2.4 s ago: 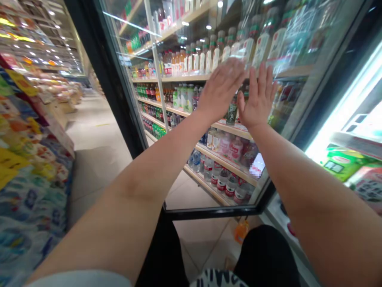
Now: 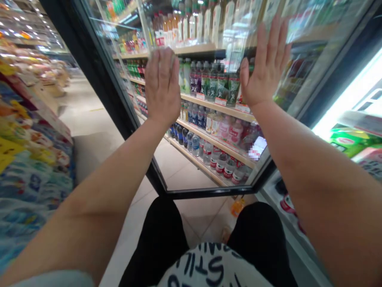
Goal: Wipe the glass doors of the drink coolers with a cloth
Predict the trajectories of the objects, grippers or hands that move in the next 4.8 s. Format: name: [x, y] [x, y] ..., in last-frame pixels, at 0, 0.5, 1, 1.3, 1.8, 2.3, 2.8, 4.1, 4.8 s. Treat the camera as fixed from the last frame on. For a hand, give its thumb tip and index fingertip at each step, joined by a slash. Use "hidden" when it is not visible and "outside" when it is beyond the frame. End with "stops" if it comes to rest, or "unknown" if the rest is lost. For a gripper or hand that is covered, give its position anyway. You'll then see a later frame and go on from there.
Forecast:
white cloth with brown pattern: [165, 62] [231, 53] [245, 55] [252, 55] [234, 84] [264, 56] [250, 57] [271, 70] [258, 72]
left hand: [172, 68]/[175, 45] [241, 77]/[253, 44] [267, 56]/[286, 6] [210, 65]/[218, 26] [206, 70]/[214, 31] [207, 71]/[216, 29] stops
right hand: [245, 60]/[261, 27] [247, 60]/[259, 28] [247, 65]/[256, 33] [248, 69]/[260, 31] [234, 95]/[229, 67] [265, 52]/[280, 15] [249, 72]/[249, 41] [266, 75]/[285, 41] [252, 83]/[260, 51]

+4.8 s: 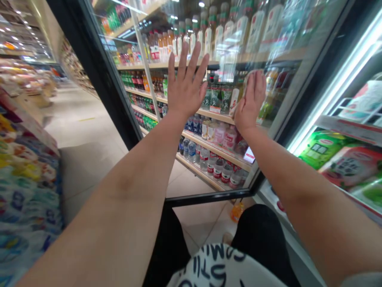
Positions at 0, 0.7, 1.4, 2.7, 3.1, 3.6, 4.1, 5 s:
white cloth with brown pattern: [248, 86] [225, 84] [224, 93] [260, 67] [246, 69] [258, 71] [214, 77] [220, 80]
right hand: [244, 95]/[249, 69] [226, 100]/[218, 81] [225, 107]/[217, 88] [257, 72]/[261, 46] [240, 80]/[242, 52] [253, 81]/[257, 54] [214, 95]/[206, 70] [218, 96]/[212, 71]

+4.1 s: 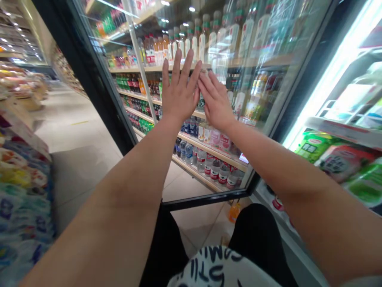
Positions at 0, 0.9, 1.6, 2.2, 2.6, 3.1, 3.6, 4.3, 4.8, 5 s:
white cloth with brown pattern: [207, 82] [212, 85] [251, 79] [255, 77] [228, 77] [257, 76] [209, 91] [243, 69] [262, 76] [265, 81]
right hand: [208, 99]/[199, 75] [212, 100]/[205, 76] [247, 81]/[256, 53] [250, 85]/[253, 59] [223, 93]/[218, 69] [255, 81]/[261, 53] [211, 102]/[200, 86] [234, 80]/[236, 55] [255, 79]/[262, 55] [260, 79]/[271, 56]

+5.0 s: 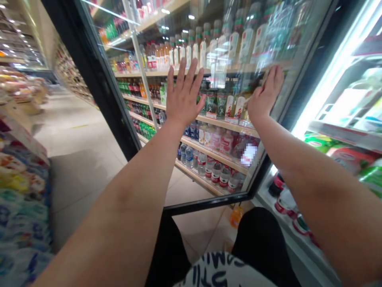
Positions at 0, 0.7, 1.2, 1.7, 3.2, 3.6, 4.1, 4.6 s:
white cloth with brown pattern: [264, 86] [270, 89] [212, 89] [271, 97] [245, 79] [263, 86] [244, 85] [255, 85]
right hand: [260, 84]/[270, 62] [264, 89]/[273, 67] [213, 105]/[202, 84] [265, 96]/[276, 77] [242, 94]/[240, 71] [258, 88]/[266, 68] [242, 98]/[238, 78] [249, 94]/[255, 70]

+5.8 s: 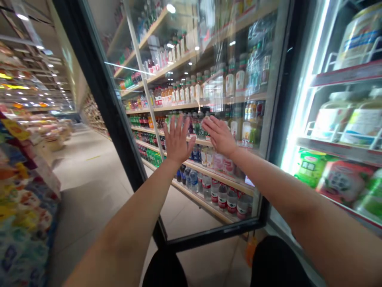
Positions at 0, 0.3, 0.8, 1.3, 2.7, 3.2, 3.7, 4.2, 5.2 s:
white cloth with brown pattern: [209, 126] [221, 96] [210, 97] [211, 105] [196, 115] [196, 96] [182, 93] [180, 76] [166, 79]
left hand: [194, 136]/[190, 117] [177, 112]/[166, 94] [179, 113]/[166, 97] [184, 116]/[167, 95] [203, 136]/[199, 120] [200, 107]/[208, 94] [193, 108]/[194, 96] [188, 94]/[190, 74] [176, 92]/[176, 74]
right hand: [213, 133]/[200, 121] [216, 109]/[212, 89] [208, 111]/[199, 93] [210, 114]/[202, 99] [212, 108]/[213, 89] [214, 111]/[213, 92] [214, 112]/[213, 94] [214, 112]/[214, 93] [216, 113]/[217, 91]

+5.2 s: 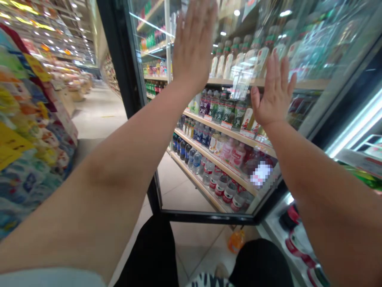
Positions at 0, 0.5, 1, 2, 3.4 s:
white cloth with brown pattern: [204, 16] [217, 28] [182, 24] hidden [247, 77]
left hand: [212, 41]/[220, 12] [214, 56]/[233, 30] [179, 37]/[183, 3] [198, 26]/outside [238, 103]/[262, 86]
right hand: [254, 90]/[267, 57] [253, 89]/[261, 62] [252, 89]/[269, 57] [253, 90]/[269, 56] [255, 87]/[264, 61]

